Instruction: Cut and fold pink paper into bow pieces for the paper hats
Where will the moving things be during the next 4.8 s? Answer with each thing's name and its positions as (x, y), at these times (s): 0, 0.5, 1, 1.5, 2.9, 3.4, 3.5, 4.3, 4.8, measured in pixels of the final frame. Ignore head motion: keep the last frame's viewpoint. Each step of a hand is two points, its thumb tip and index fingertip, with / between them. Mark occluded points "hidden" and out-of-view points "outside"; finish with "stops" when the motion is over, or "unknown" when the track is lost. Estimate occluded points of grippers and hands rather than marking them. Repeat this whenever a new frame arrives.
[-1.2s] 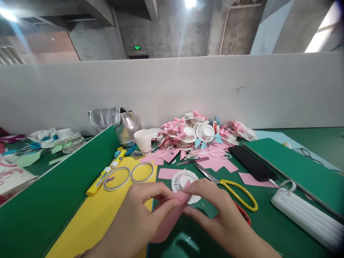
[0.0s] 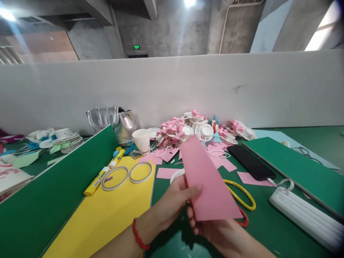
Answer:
large pink paper sheet: (206, 183) (200, 195) (195, 215) (199, 183) (203, 185) (207, 182) (207, 181) (210, 183) (208, 174)
left hand: (204, 188)/(205, 184) (196, 181)/(195, 171) (187, 212)/(193, 197) (200, 187)/(196, 171) (200, 167)/(197, 169) (196, 174)/(196, 180) (196, 175)/(195, 181) (195, 174)/(196, 181) (194, 166)/(196, 163)
right hand: (195, 193)/(185, 202) (214, 218)/(200, 215) unknown

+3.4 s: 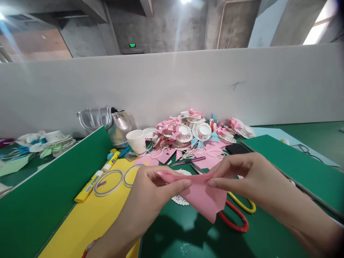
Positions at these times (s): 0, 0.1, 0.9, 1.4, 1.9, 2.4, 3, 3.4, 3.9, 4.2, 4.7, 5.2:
large pink paper sheet: (202, 192) (202, 191) (205, 195) (203, 184) (205, 187) (206, 187) (207, 184) (206, 186) (206, 187) (204, 186) (207, 187) (207, 189)
left hand: (190, 182)/(190, 189) (190, 183)/(189, 191) (188, 183)/(189, 193) (188, 173)/(189, 170) (187, 171)/(187, 167) (188, 173)/(188, 166) (189, 173)/(190, 167) (191, 171)/(193, 168) (196, 174)/(196, 173) (195, 174)/(199, 173) (194, 173)/(195, 168) (193, 173)/(196, 169)
right hand: (208, 183)/(214, 189) (208, 181)/(216, 186) (213, 181)/(216, 184) (214, 171)/(216, 175) (214, 173)/(216, 175) (214, 172)/(217, 176) (214, 170)/(216, 174) (213, 170)/(215, 176) (211, 173)/(210, 180) (211, 173)/(208, 179) (213, 172)/(210, 179) (211, 173)/(207, 179)

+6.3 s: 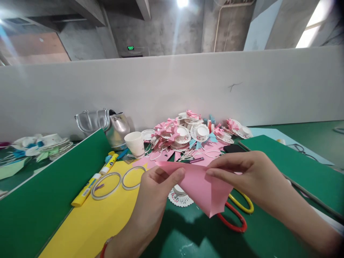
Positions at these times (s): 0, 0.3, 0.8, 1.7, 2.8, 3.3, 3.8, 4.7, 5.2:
large pink paper sheet: (202, 187) (201, 185) (201, 186) (198, 187) (190, 207) (190, 222) (192, 234) (192, 237) (196, 234)
left hand: (187, 169)/(187, 168) (190, 172)/(190, 173) (190, 173)/(191, 169) (175, 157)/(177, 160) (179, 182)/(179, 196) (186, 208)/(185, 217) (189, 245)/(182, 219) unknown
right hand: (207, 171)/(205, 177) (208, 171)/(206, 177) (209, 171)/(206, 179) (205, 174)/(202, 181) (199, 198)/(199, 204) (195, 206)/(196, 212) (196, 222)/(196, 231) (198, 219)/(198, 227) (199, 216)/(199, 224)

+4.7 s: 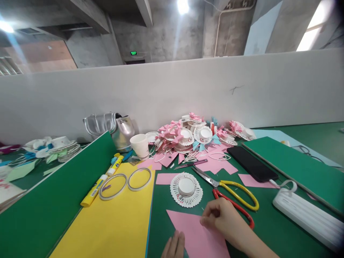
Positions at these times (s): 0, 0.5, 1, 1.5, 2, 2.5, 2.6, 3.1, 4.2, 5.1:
large pink paper sheet: (199, 237) (202, 234) (203, 232) (203, 234) (204, 232) (205, 220) (200, 215) (199, 217) (200, 207) (197, 236)
right hand: (204, 220)/(204, 227) (205, 216)/(205, 224) (208, 216)/(204, 224) (209, 217)/(206, 224) (215, 219)/(214, 226) (210, 199)/(215, 208) (209, 200)/(214, 208) (207, 203)/(211, 210) (210, 197)/(215, 206) (214, 212)/(203, 215)

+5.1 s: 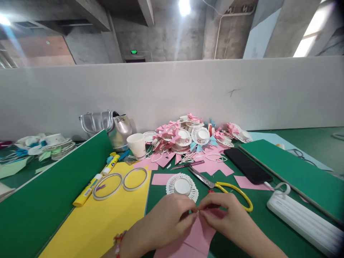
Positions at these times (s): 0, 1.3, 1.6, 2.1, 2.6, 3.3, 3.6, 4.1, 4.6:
large pink paper sheet: (191, 238) (166, 229) (192, 246) (185, 244) (194, 207) (193, 202) (194, 204) (195, 210) (190, 210)
left hand: (193, 214)/(197, 227) (171, 198)/(171, 208) (190, 228)/(189, 239) (182, 231)/(155, 227) (181, 195)/(177, 209) (184, 199)/(185, 208) (182, 201)/(175, 179) (207, 240)/(179, 176) unknown
right hand: (208, 214)/(197, 217) (193, 194)/(183, 195) (195, 222)/(191, 230) (194, 226)/(215, 226) (198, 202)/(194, 191) (204, 197)/(209, 211) (204, 197)/(207, 208) (196, 227)/(191, 203) (195, 239)/(188, 214)

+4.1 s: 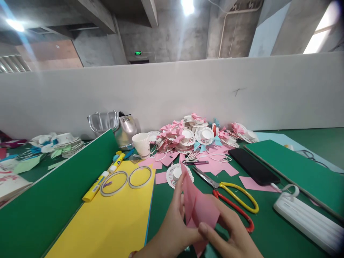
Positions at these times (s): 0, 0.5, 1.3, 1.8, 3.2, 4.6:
large pink paper sheet: (199, 208) (194, 208) (197, 217) (198, 202) (199, 204) (203, 200)
right hand: (200, 224)/(195, 201) (200, 236)/(193, 212) (202, 195)/(204, 201) (204, 181)/(203, 181) (210, 183)/(205, 179) (206, 181)/(205, 185)

